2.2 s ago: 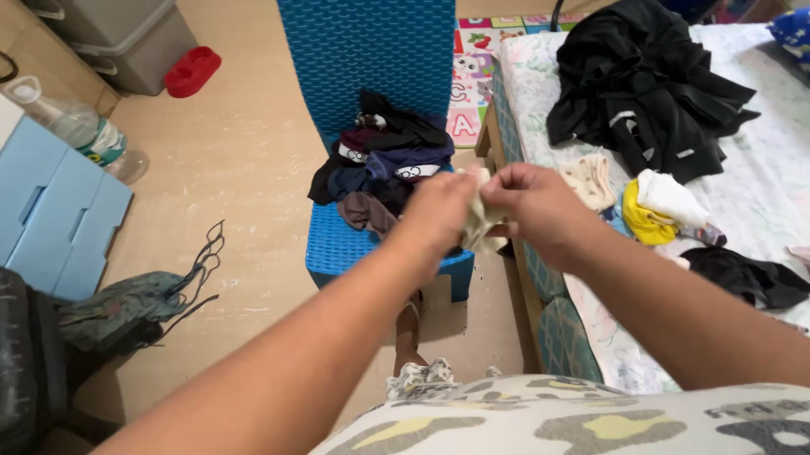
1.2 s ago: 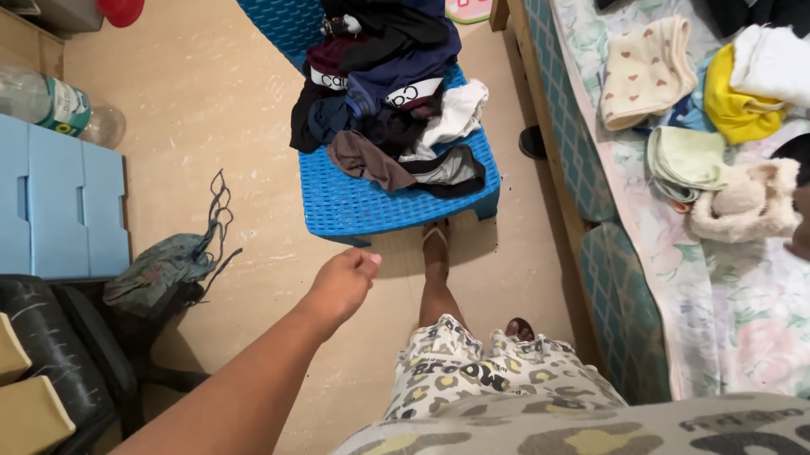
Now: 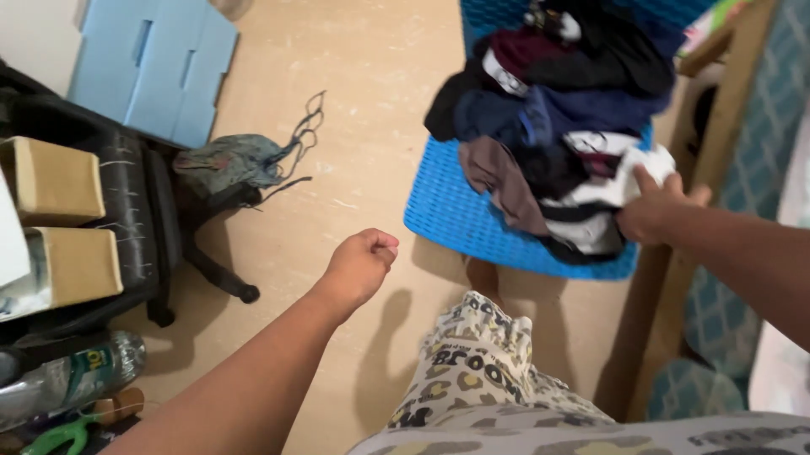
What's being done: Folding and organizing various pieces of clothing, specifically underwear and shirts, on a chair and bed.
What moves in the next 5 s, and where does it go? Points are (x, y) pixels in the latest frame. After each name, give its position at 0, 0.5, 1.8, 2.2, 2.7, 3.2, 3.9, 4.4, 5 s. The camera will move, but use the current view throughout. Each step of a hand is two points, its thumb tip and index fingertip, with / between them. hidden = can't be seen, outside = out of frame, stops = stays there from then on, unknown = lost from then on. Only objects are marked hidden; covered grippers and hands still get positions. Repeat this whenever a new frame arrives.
white baby pants: (629, 177) (636, 187) (403, 368) outside outside outside outside outside outside
left hand: (394, 253)/(397, 250) (416, 206)/(419, 202) (284, 243)/(302, 190) (220, 446)/(216, 402) outside/(171, 424) outside/(132, 437) outside outside outside
right hand: (623, 227)/(623, 217) (655, 160)/(644, 170) (439, 338)/(378, 275) outside/(279, 419) outside outside (175, 452)/(166, 415) outside outside

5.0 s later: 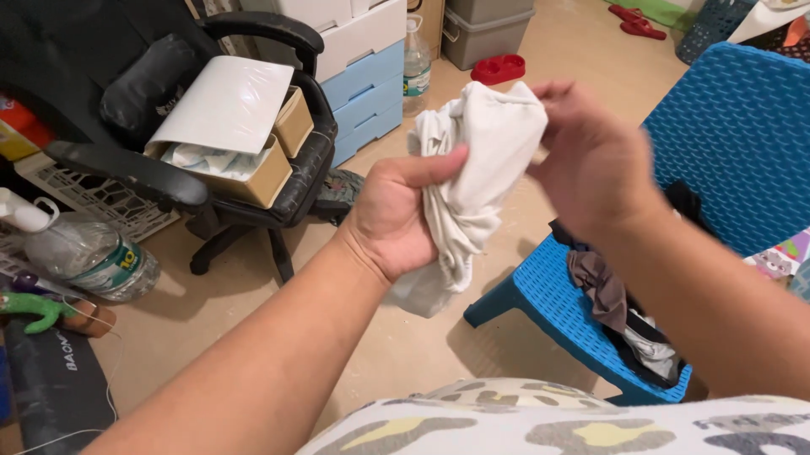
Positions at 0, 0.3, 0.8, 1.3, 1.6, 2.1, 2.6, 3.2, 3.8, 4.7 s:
white baby pants: (471, 190) (467, 185) (454, 137) (427, 210) (465, 196) (439, 180) (460, 200) (499, 221) (474, 234) (465, 234)
left hand: (460, 152)/(497, 128) (447, 120)/(492, 134) (431, 197)/(424, 132) (429, 95)/(454, 116) (468, 138)/(489, 144) (462, 204)/(457, 144) (410, 209)/(426, 209) (498, 202)/(480, 180) (461, 187)/(462, 176) (442, 188)/(434, 173)
right hand: (550, 104)/(519, 93) (534, 121)/(525, 123) (604, 34)/(603, 27) (472, 171)/(458, 152) (466, 187)/(475, 157) (486, 183)/(480, 188) (516, 164)/(487, 157) (517, 170)/(529, 156) (489, 196)/(495, 174) (466, 191)/(473, 163)

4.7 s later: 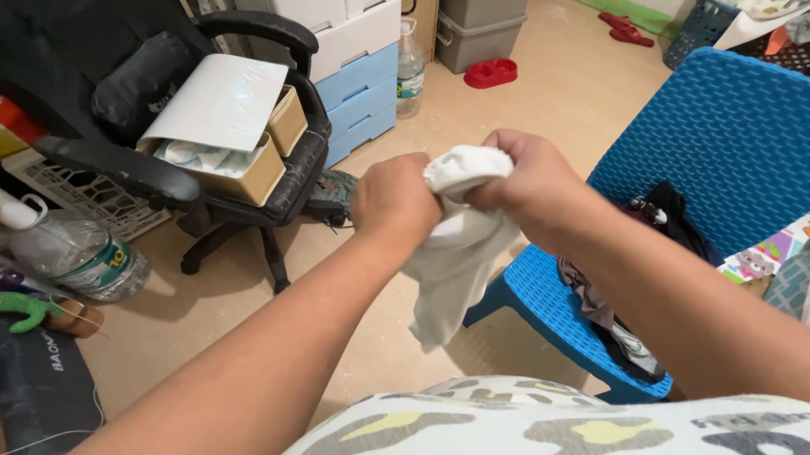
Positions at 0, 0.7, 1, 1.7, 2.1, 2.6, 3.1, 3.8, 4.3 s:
white baby pants: (461, 240) (489, 231) (486, 227) (462, 201) (444, 156) (421, 248) (492, 200) (479, 208) (491, 209)
left hand: (438, 194)/(431, 179) (468, 182)/(479, 170) (477, 179)/(520, 160) (427, 140)/(450, 159) (373, 74)/(380, 64) (464, 171)/(476, 153) (411, 235)/(407, 208) (404, 174)/(400, 150) (478, 176)/(460, 166)
right hand: (463, 197)/(470, 169) (530, 154)/(480, 156) (479, 163)/(451, 164) (574, 117)/(564, 128) (629, 182)/(629, 171) (504, 186)/(493, 186) (623, 103)/(609, 106) (586, 139)/(555, 151) (566, 143)/(559, 154)

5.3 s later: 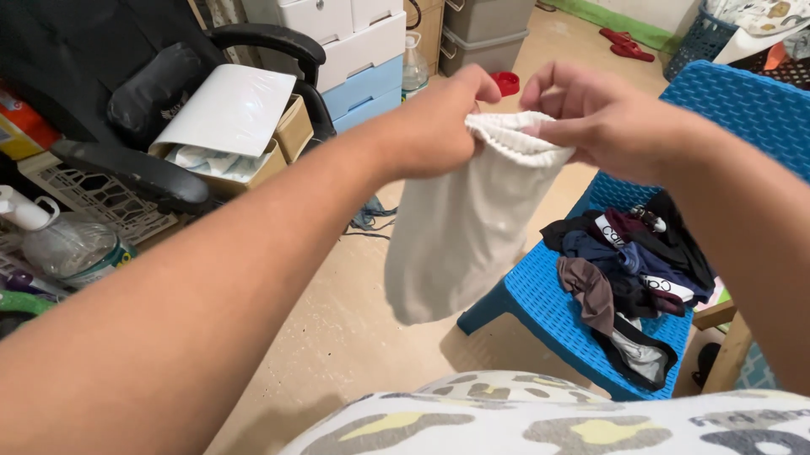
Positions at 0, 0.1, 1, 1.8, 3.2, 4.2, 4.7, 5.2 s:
white baby pants: (462, 215) (455, 214) (444, 177) (468, 187) (460, 188) (465, 196) (502, 192) (471, 235)
left hand: (487, 137)/(490, 109) (493, 133)/(493, 113) (470, 96)/(460, 74) (443, 18)/(458, 35) (437, 168)/(439, 139) (472, 166)/(483, 161) (497, 142)/(518, 140) (437, 211)/(447, 204)
right hand: (530, 127)/(522, 107) (544, 123)/(515, 115) (513, 170)/(466, 167) (538, 148)/(479, 157) (498, 181)/(505, 148) (474, 156)/(478, 153) (606, 102)/(573, 121) (528, 209)/(471, 217)

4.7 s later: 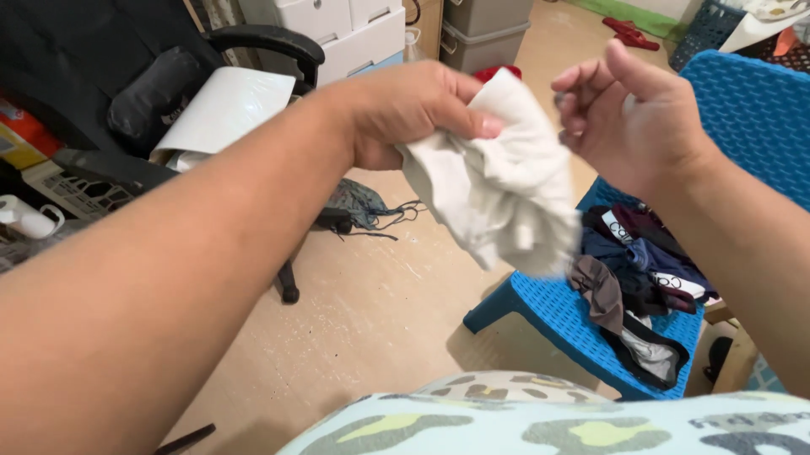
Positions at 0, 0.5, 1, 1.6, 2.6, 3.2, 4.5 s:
white baby pants: (504, 183) (474, 228) (576, 269) outside outside outside hidden
left hand: (497, 132)/(519, 129) (439, 205)/(449, 197) (570, 312)/(579, 261) outside outside outside (430, 311)/(426, 312)
right hand: (609, 89)/(576, 108) (532, 201)/(474, 209) (594, 276)/(566, 272) outside outside outside (642, 355)/(633, 353)

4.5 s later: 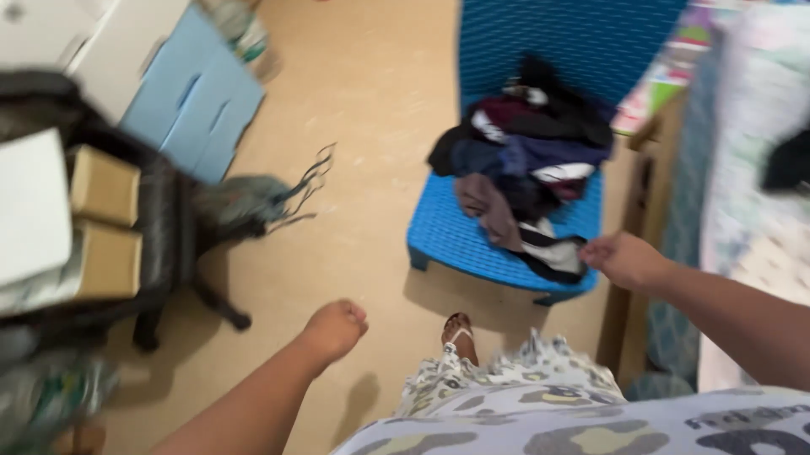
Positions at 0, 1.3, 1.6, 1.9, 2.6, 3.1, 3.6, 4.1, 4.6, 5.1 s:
navy boxer briefs with blue lettering: (542, 153) (517, 152) (539, 135) (573, 24) (480, 40) (291, 135) (305, 176) (288, 123) (309, 230) (261, 186)
left hand: (363, 324)/(361, 323) (511, 176)/(498, 111) (519, 149)/(516, 127) (547, 84)/(538, 69) (303, 64)/(308, 48) outside (22, 111)/(3, 103) (81, 272)/(76, 230) (147, 124)/(176, 103) (70, 166)/(62, 160)
right hand: (589, 261)/(583, 257) (529, 143)/(518, 130) (547, 109)/(530, 96) outside outside (309, 65)/(286, 18) (376, 64)/(360, 57) outside (374, 57)/(361, 52) outside

